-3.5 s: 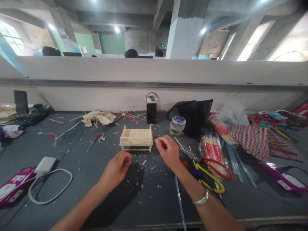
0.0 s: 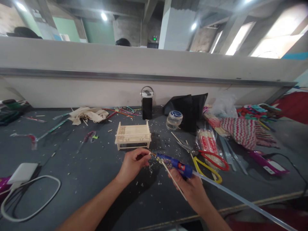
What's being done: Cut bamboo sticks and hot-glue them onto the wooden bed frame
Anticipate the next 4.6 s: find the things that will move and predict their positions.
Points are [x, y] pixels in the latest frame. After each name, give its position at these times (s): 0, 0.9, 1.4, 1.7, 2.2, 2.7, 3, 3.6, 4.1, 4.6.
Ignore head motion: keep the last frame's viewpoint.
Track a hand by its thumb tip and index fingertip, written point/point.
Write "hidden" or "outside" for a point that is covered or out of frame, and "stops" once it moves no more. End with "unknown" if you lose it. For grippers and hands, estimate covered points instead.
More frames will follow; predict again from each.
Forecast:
blue hot glue gun: [178, 166] [178, 166] [178, 166] [178, 166] [177, 166] [188, 162] [178, 166] stops
right hand: [172, 168]/[170, 179] [171, 169]/[173, 181] [171, 169]/[177, 183] [171, 167]/[176, 181] [171, 169]/[176, 183] [179, 166]/[178, 175] [170, 168]/[169, 175] [168, 168]/[168, 176] stops

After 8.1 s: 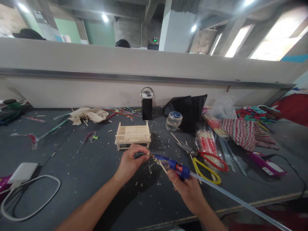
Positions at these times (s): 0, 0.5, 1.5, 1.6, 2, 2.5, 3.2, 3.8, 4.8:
blue hot glue gun: [176, 167] [180, 168] [177, 161] [186, 163] stops
short bamboo stick piece: [148, 153] [146, 151] [145, 143] [147, 144] [150, 147] [150, 146] [150, 145] [148, 137] [147, 136]
left hand: [148, 155]/[148, 154] [147, 154]/[146, 152] [146, 144]/[141, 133] [147, 145]/[142, 133] [149, 147]/[144, 135] [149, 146]/[144, 136] [147, 147]/[146, 138] [139, 138]/[145, 131] [143, 136]/[144, 140]
right hand: [169, 170]/[170, 179] [171, 171]/[173, 175] [176, 154]/[172, 152] [172, 150]/[168, 151] [154, 148]/[150, 146] [154, 150]/[151, 146] [153, 148]/[151, 150] [151, 138]/[149, 139] [149, 139]/[148, 139]

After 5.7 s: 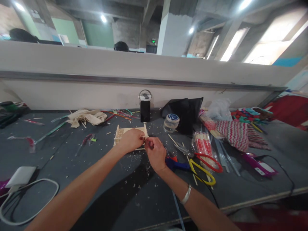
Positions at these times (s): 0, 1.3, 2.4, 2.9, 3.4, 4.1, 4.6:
right hand: [147, 141]/[146, 142] [149, 140]/[147, 134] [148, 141]/[147, 139] [148, 141]/[147, 139] [148, 140]/[146, 135] [151, 143]/[149, 143] [149, 143]/[150, 143]

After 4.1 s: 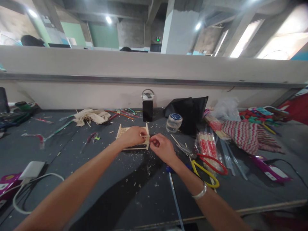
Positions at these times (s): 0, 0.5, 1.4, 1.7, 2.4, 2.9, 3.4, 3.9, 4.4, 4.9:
left hand: [143, 139]/[146, 139] [145, 138]/[146, 139] [146, 138]/[147, 139] [146, 137]/[147, 139] [144, 138]/[146, 137] [122, 133]/[121, 139] [109, 132]/[111, 130] [111, 133]/[114, 133] [113, 133]/[115, 133] [114, 134]/[115, 134]
right hand: [152, 143]/[150, 143] [150, 143]/[151, 142] [149, 143]/[150, 142] [149, 144]/[150, 143] [151, 145]/[151, 144] [155, 141]/[154, 138] [147, 143]/[145, 135] [147, 141]/[145, 137] stops

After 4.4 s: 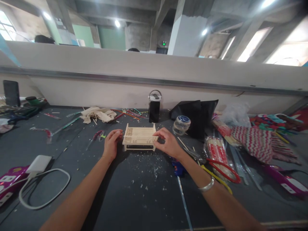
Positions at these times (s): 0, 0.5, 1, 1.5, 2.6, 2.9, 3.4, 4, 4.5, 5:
short bamboo stick piece: [117, 131] [117, 131] [117, 131] [117, 131] [117, 131] [117, 131] [117, 131] hidden hidden [141, 150]
long bamboo stick: [182, 143] [182, 143] [182, 143] [182, 143] [183, 143] [178, 139] [185, 161] [186, 149] [188, 155] [188, 155]
left hand: [120, 132]/[122, 132] [121, 132]/[122, 132] [119, 131]/[117, 139] [111, 133]/[110, 136] unknown
right hand: [156, 142]/[154, 138] [156, 141]/[153, 138] [169, 135]/[167, 134] [197, 154]/[199, 163] [182, 139]/[184, 140] [178, 138]/[178, 138] [181, 147]/[181, 149] [185, 144]/[185, 144] [151, 161]/[149, 161] [146, 150]/[144, 152]

